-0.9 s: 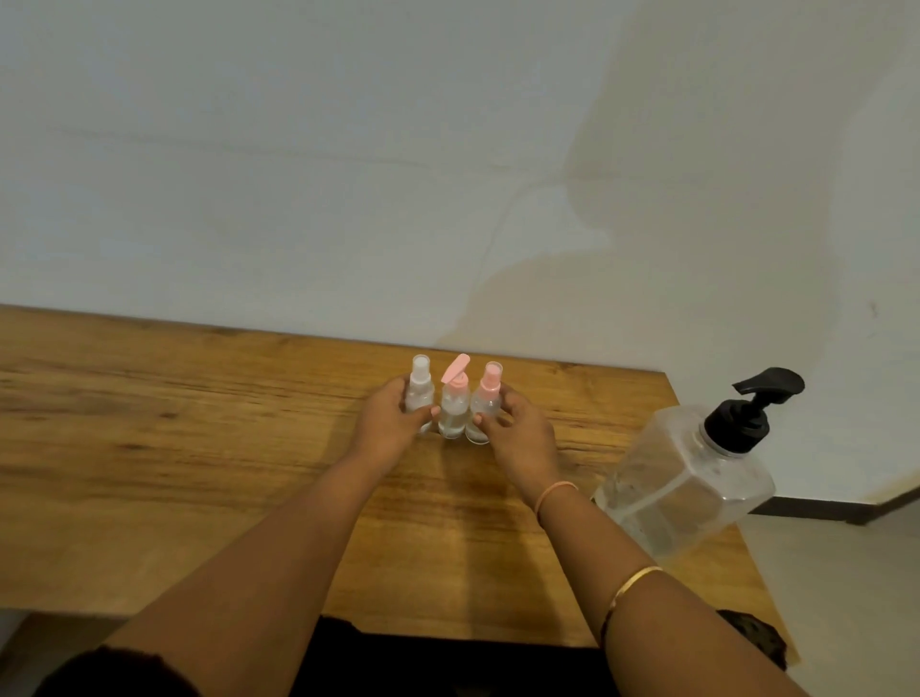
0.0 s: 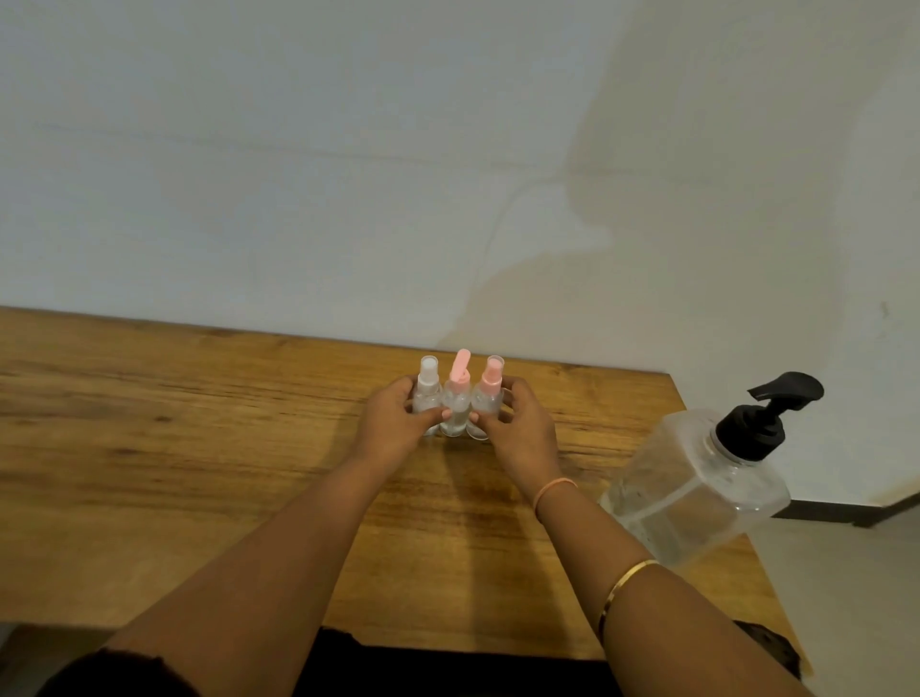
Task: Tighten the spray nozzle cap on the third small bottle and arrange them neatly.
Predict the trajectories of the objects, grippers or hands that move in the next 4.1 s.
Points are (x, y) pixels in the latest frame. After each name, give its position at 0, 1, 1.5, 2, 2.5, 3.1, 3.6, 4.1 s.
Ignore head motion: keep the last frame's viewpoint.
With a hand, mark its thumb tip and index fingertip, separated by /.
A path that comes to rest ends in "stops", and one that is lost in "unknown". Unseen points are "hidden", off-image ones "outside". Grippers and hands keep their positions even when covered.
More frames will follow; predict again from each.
three small clear spray bottles: (457, 401) (464, 365) stops
large clear bottle with black pump: (699, 483) (699, 483) (699, 483) (699, 483) (699, 483) (699, 483) (688, 473) (600, 408)
left hand: (451, 409)/(433, 378) (459, 375)/(446, 353) (461, 365)/(448, 337) (458, 384)/(416, 339) (498, 428)/(486, 383) (673, 513)/(628, 404) (694, 502)/(665, 399) (596, 420)/(551, 343)
right hand: (469, 411)/(488, 378) (470, 375)/(487, 351) (479, 371)/(490, 338) (490, 388)/(515, 348) (542, 464)/(525, 429) (699, 520)/(777, 531) (691, 469)/(764, 433) (607, 403)/(649, 352)

